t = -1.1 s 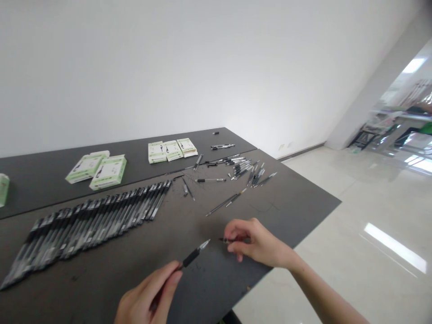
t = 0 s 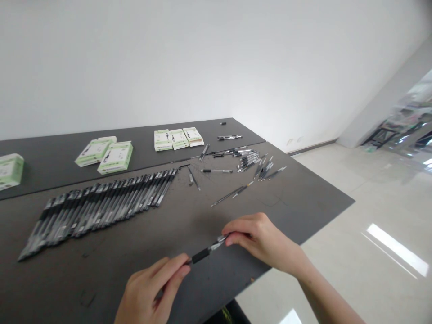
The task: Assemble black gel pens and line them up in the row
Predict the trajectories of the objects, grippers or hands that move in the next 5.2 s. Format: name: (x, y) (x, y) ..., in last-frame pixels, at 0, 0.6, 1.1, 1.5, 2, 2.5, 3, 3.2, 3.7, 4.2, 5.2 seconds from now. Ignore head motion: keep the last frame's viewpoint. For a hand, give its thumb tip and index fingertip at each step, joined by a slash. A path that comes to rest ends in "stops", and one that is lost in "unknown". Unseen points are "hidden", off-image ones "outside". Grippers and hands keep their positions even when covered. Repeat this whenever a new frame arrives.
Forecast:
black gel pen: (194, 259) (188, 264) (189, 266) (189, 267) (190, 267) (192, 267) (196, 267) (197, 271) (195, 271) (199, 270) (184, 256)
clear pen cap with black clip: (222, 239) (227, 243) (224, 244) (227, 253) (228, 245) (229, 246) (225, 252) (223, 259) (225, 256) (224, 260) (208, 236)
left hand: (185, 270)/(191, 260) (178, 276)/(182, 268) (179, 274)/(185, 267) (179, 273)/(184, 267) (180, 276)/(185, 269) (181, 276)/(186, 268) (186, 274)/(191, 267) (186, 276)/(191, 270) (183, 278)/(188, 271) (186, 278)/(193, 272) (176, 268)/(180, 261)
right hand: (226, 242)/(221, 243) (231, 242)/(226, 244) (227, 242)/(224, 246) (232, 251)/(227, 251) (231, 247)/(229, 247) (231, 249)/(229, 249) (230, 258)/(228, 258) (228, 263)/(225, 262) (239, 279)/(222, 241) (248, 240)/(205, 207) (233, 229)/(220, 219)

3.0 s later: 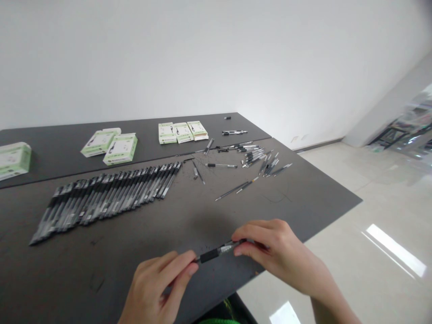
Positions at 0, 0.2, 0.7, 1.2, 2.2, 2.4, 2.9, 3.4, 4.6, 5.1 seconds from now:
black gel pen: (201, 258) (203, 262) (200, 262) (205, 261) (190, 247) (192, 244) (195, 235) (182, 179) hidden hidden
clear pen cap with black clip: (231, 245) (229, 252) (230, 249) (232, 252) (213, 228) (214, 225) (204, 214) (186, 156) hidden hidden
left hand: (192, 264)/(197, 258) (192, 267)/(197, 260) (189, 268)/(194, 262) (192, 268)/(199, 263) (183, 258)/(186, 252) (184, 256)/(187, 249) (188, 255)/(195, 251) (164, 265)/(164, 252) (171, 266)/(169, 253) (171, 267)/(169, 253)
right hand: (237, 251)/(234, 250) (235, 256)/(232, 255) (248, 272)/(229, 234) (257, 233)/(212, 200) (241, 223)/(226, 212) (192, 269)/(199, 254) (185, 231)/(192, 245) (179, 161)/(187, 175) unknown

